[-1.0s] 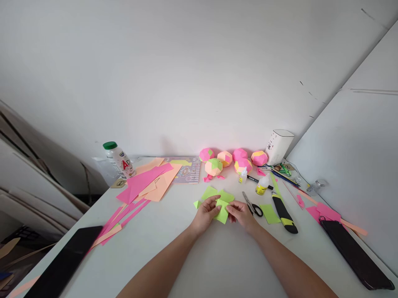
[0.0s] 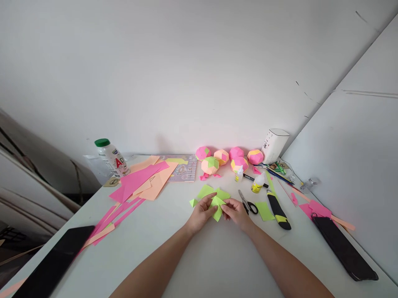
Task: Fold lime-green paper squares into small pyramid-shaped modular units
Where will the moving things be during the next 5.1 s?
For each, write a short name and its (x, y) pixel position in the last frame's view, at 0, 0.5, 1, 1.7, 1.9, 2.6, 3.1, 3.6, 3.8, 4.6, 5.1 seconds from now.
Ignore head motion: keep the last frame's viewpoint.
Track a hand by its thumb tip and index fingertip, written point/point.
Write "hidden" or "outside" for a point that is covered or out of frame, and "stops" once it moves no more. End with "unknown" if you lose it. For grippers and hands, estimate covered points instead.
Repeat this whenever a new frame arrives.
left hand: (218, 206)/(218, 193) (219, 206)/(218, 193) (219, 207)/(217, 197) (218, 206)/(218, 202) (219, 206)/(218, 206) (218, 207)/(220, 206) (218, 207)/(220, 207) (219, 206)/(219, 208) stops

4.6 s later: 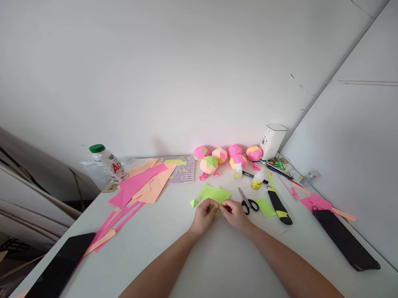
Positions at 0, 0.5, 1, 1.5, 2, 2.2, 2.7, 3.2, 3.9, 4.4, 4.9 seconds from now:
left hand: (218, 205)/(218, 207) (219, 205)/(217, 207) (214, 200)/(211, 207) (218, 204)/(216, 209) (216, 203)/(213, 207) (217, 204)/(215, 209) (221, 206)/(218, 199) (222, 207)/(221, 200) (221, 207)/(219, 203) (221, 205)/(218, 205) (219, 206)/(220, 208)
right hand: (221, 207)/(221, 211) (221, 206)/(222, 211) (223, 204)/(224, 210) (224, 203)/(225, 209) (222, 205)/(221, 201) (224, 203)/(222, 199) (223, 204)/(221, 203) (222, 205)/(221, 202) (222, 205)/(219, 204) stops

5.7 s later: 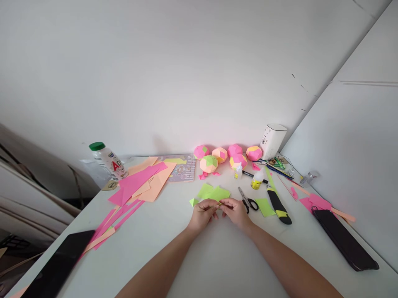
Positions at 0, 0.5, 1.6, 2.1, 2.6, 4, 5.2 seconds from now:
left hand: (219, 205)/(220, 207) (220, 204)/(220, 207) (220, 205)/(220, 208) (218, 203)/(216, 209) (214, 198)/(214, 209) (213, 198)/(212, 207) (217, 202)/(215, 207)

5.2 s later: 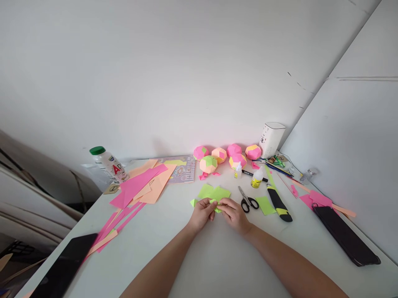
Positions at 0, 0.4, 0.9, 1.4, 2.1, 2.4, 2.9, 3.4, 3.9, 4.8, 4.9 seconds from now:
right hand: (223, 209)/(215, 210) (224, 209)/(215, 210) (221, 210)/(216, 211) (221, 206)/(222, 210) (221, 206)/(222, 207) (221, 205)/(223, 204) (221, 205)/(222, 206) (222, 209)/(224, 211) (223, 206)/(226, 209) (221, 207)/(224, 208) (221, 207)/(222, 208)

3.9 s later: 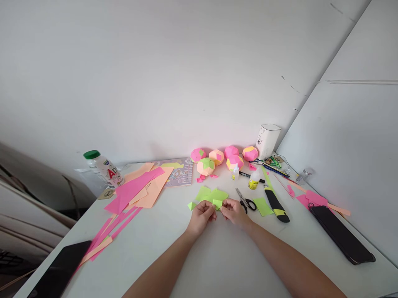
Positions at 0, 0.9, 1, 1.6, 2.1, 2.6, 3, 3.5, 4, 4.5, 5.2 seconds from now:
left hand: (216, 205)/(213, 209) (214, 202)/(215, 205) (214, 202)/(216, 203) stops

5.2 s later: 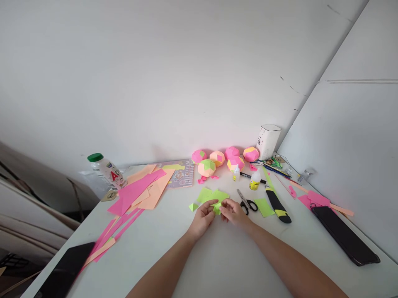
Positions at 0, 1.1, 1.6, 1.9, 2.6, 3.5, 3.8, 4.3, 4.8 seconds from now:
left hand: (217, 211)/(218, 202) (216, 205)/(219, 203) (215, 211)/(218, 201) (219, 212)/(219, 200) (221, 216)/(222, 202) (212, 202)/(218, 203) (214, 202)/(212, 207) (211, 201)/(210, 205) (233, 239)/(242, 233)
right hand: (220, 208)/(222, 210) (220, 212)/(217, 214) (219, 210)/(217, 212) (220, 209)/(221, 209) (221, 216)/(218, 208) (220, 208)/(218, 213) stops

